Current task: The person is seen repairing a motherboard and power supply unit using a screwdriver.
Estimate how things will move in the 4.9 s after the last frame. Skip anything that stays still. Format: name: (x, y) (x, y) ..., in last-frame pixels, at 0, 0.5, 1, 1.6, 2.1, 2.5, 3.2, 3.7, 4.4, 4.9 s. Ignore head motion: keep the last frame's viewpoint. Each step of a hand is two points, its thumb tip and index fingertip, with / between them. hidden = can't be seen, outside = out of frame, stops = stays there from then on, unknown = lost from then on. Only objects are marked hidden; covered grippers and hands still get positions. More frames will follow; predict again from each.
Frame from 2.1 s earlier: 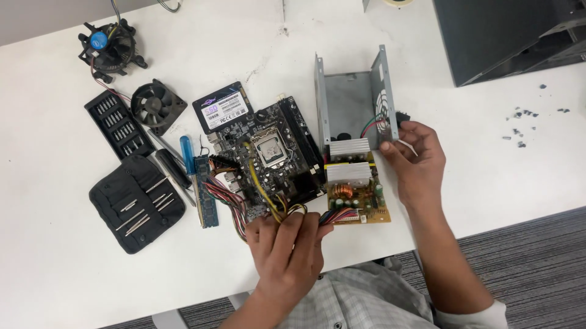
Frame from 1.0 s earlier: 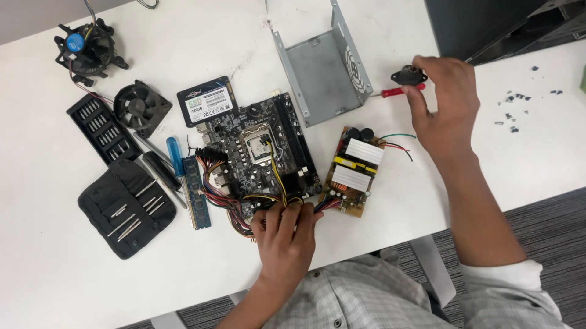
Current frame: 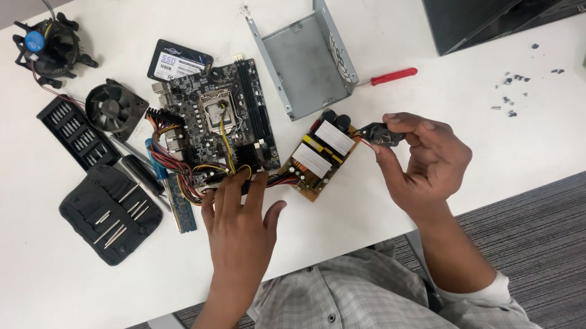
power supply circuit board with cable bundle: (320, 155) (319, 154) (332, 141) (340, 136) (337, 134) stops
black AC power socket: (381, 135) (412, 126) (391, 153) (386, 151) (396, 151) (391, 151) (394, 148) (387, 156) (396, 150) (402, 147)
left hand: (281, 203)/(261, 173) (286, 192)/(266, 172) (345, 171)/(341, 149) (356, 146)/(365, 133) (363, 147)/(369, 131) (357, 149)/(372, 132) (360, 149)/(372, 134) (379, 161)/(376, 144) (359, 145)/(363, 138) (351, 137)/(357, 126)
right hand: (374, 145)/(422, 123) (416, 130)/(425, 115) (402, 155)/(404, 136) (395, 159)/(408, 138) (407, 151)/(415, 135) (401, 154)/(413, 134) (401, 153)/(419, 134) (406, 147)/(400, 141) (416, 147)/(409, 141) (420, 146)/(419, 145)

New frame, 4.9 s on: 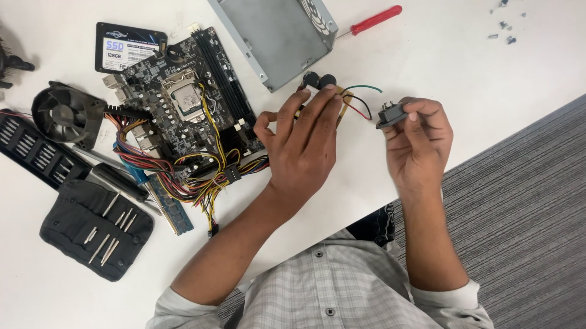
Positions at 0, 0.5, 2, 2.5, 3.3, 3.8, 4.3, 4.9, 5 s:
power supply circuit board with cable bundle: (311, 113) (314, 110) (297, 113) (297, 113) (297, 113) (297, 113) (297, 113) (311, 114) (312, 114)
left hand: (332, 111)/(336, 98) (348, 105)/(349, 97) (372, 124)/(372, 117) (370, 121)/(367, 120) (375, 121)/(359, 123) (370, 119)/(359, 121) (368, 126)/(359, 125) (340, 109)/(348, 100) (339, 106)/(345, 98)
right hand: (410, 111)/(408, 110) (408, 112)/(405, 108) (396, 123)/(406, 120) (399, 123)/(409, 121) (379, 130)/(399, 118) (378, 131)/(397, 121) (384, 133)/(393, 110) (400, 119)/(395, 105) (401, 119)/(396, 107)

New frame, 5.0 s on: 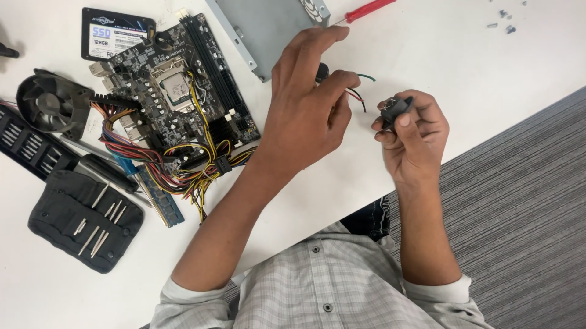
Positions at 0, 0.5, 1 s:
left hand: (341, 97)/(349, 89) (351, 101)/(354, 92) (340, 83)/(339, 76)
right hand: (405, 112)/(400, 98) (400, 111)/(398, 97) (401, 107)/(400, 86)

